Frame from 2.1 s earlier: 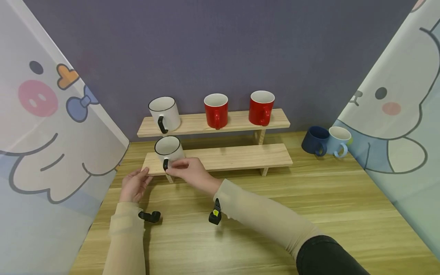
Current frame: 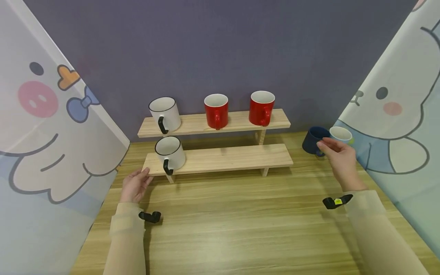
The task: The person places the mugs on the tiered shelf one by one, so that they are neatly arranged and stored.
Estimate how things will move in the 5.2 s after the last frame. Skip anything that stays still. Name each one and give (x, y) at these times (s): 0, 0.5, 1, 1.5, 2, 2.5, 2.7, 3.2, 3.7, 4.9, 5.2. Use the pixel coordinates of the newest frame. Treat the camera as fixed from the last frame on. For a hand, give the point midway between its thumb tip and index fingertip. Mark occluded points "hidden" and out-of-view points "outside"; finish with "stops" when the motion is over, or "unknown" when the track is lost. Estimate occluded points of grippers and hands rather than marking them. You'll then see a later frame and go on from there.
dark blue mug: (316, 140) (316, 140) (316, 140) (316, 140) (315, 139) (313, 140) (314, 140) (312, 137) (307, 140) (247, 153) (229, 155)
right hand: (325, 141) (333, 143) (331, 144) (323, 144) (318, 143) (318, 144) (321, 143) (320, 143) (315, 148) (254, 165) (233, 166)

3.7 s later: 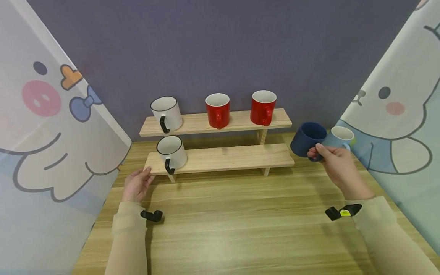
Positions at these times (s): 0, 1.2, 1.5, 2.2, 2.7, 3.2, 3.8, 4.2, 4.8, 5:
dark blue mug: (308, 140) (249, 153) (231, 154) (220, 149) stops
right hand: (316, 148) (255, 164) (234, 166) (216, 160) (212, 159) (218, 160) (249, 149) (276, 143) (321, 135) (337, 130)

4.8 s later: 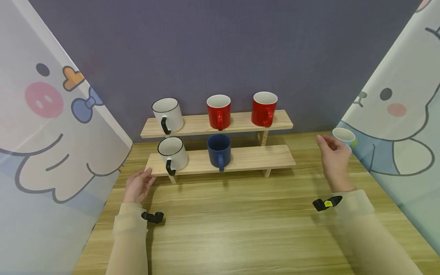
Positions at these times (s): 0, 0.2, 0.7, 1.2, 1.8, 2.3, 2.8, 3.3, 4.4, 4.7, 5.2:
light blue mug: (342, 137) (342, 137) (342, 137) (342, 137) (340, 142) (339, 143) (341, 141) (335, 140) (298, 146) (284, 148) (270, 149)
right hand: (323, 136) (338, 132) (363, 136) (360, 147) (349, 148) (348, 148) (350, 146) (342, 147) (300, 154) (288, 157) (274, 158)

